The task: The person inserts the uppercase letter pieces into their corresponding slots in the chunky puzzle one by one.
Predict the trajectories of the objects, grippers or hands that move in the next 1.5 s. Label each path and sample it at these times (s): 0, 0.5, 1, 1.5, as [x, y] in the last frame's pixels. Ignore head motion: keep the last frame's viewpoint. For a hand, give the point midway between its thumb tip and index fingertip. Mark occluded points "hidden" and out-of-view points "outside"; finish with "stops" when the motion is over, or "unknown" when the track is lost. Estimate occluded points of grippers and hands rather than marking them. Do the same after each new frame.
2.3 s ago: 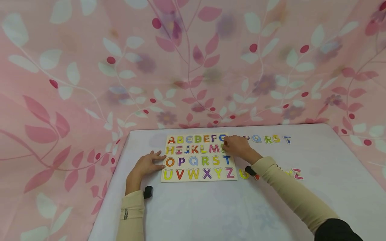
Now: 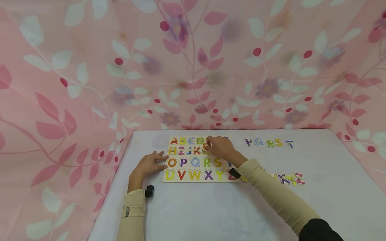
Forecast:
orange letter O piece: [206, 147] [176, 160] [171, 162] [172, 162]
right hand: [206, 147] [177, 161] [170, 163] [178, 158]

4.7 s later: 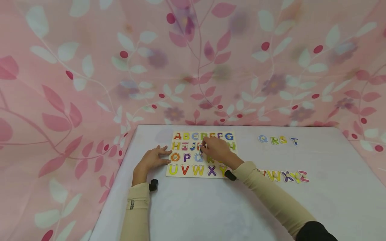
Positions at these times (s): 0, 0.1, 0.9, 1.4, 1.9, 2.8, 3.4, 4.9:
purple letter P piece: [201, 149] [197, 151] [186, 157] stops
light blue letter Q piece: [263, 139] [263, 139] [263, 139] [263, 139] [263, 139] [263, 138] [263, 138] [225, 149]
right hand: [201, 148] [196, 150] [185, 157] [184, 157] [197, 150] [246, 140] [262, 137] [224, 150]

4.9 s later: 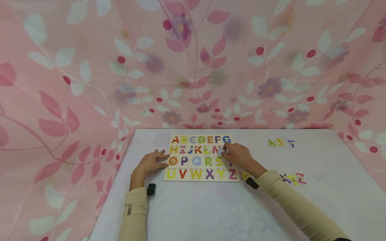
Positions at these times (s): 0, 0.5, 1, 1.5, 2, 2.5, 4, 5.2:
light blue letter Q piece: [223, 153] [200, 158] [196, 161] stops
right hand: [222, 153] [201, 158] [195, 162] [196, 159] [220, 151] [210, 154] [195, 161] [250, 144]

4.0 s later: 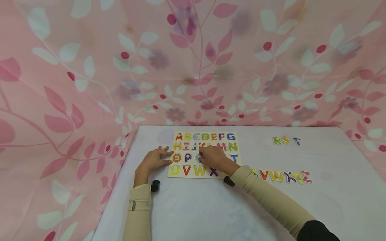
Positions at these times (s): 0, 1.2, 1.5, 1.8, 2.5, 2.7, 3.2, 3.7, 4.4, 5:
green letter R piece: [277, 141] hidden hidden [277, 140] [277, 139] [270, 139] [243, 145] [221, 156] [212, 158] [212, 159]
right hand: [199, 158] [255, 142] [268, 139] [276, 139] [279, 140] [272, 139] [244, 146] [221, 154] [211, 159] [225, 153]

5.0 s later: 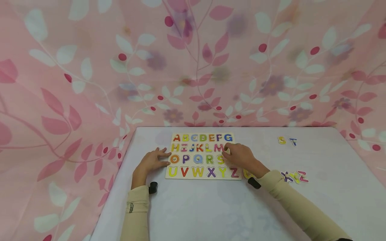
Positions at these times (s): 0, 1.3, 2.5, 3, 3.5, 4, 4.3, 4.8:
yellow letter S piece: [282, 141] [282, 139] [243, 147] [223, 157] [220, 159] stops
right hand: [223, 153] [283, 139] [243, 150] [223, 157] [218, 160] [228, 150] [250, 143] [281, 139]

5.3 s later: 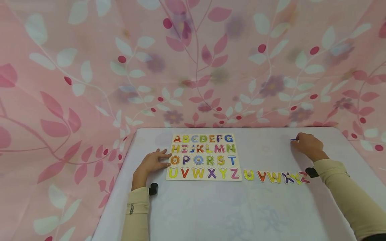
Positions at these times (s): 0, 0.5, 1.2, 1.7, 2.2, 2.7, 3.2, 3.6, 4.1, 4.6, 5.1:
blue letter T piece: [294, 140] [288, 140] [248, 148] [231, 159] stops
yellow letter U piece: [249, 175] [249, 175] [249, 175] [249, 175] [249, 175] [247, 175] [246, 174] [219, 172] [177, 172] [171, 173] [171, 172]
right hand: [296, 143] [290, 144] [247, 153] [232, 161] [234, 162] [245, 174] [247, 176] [218, 174] [177, 172] [171, 174] [171, 174]

